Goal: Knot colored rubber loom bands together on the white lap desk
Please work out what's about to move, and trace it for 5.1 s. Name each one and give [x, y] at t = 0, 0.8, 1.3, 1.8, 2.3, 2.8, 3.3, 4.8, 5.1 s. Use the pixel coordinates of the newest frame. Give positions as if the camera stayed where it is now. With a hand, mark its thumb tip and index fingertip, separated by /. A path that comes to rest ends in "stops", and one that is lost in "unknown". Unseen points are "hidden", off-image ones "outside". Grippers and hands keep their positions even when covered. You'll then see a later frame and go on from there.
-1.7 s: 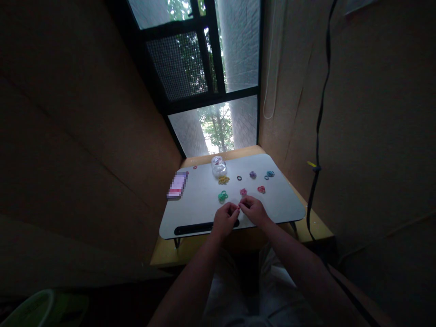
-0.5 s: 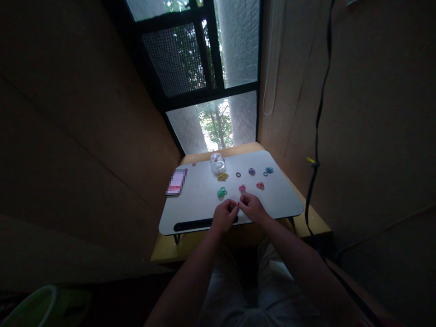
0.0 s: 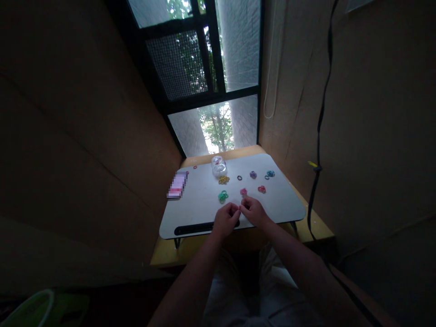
red loom band: [240, 207] [240, 208] [240, 207] [241, 204] [249, 201] [248, 203] stops
left hand: [240, 210]/[238, 213] [239, 210]/[237, 214] [238, 208]/[236, 211] [238, 208]/[236, 210] [238, 208]/[237, 209] [251, 209]/[247, 201] [250, 211]/[246, 205] [241, 205]/[243, 206] [243, 205]/[242, 205]
right hand: [241, 207]/[244, 209] [242, 206]/[245, 209] [243, 205]/[246, 208] [242, 203]/[247, 206] [251, 201]/[255, 204] [249, 203]/[248, 203] [250, 204]/[248, 204] [248, 205]/[248, 208] [249, 206]/[249, 208]

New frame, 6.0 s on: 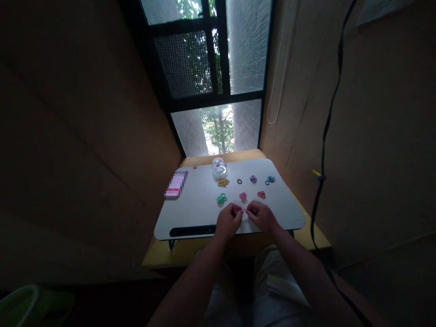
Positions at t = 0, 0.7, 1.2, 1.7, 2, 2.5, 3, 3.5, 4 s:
red loom band: [245, 211] [244, 211] [245, 211] [244, 211] [244, 210] [250, 202] [263, 194] [264, 195] hidden
right hand: [248, 211]/[249, 214] [248, 211]/[250, 214] [248, 211]/[249, 213] [248, 212]/[249, 214] [247, 210]/[249, 213] [253, 205]/[255, 209] [264, 193]/[266, 197] [265, 194]/[267, 193] [260, 212]/[267, 217]

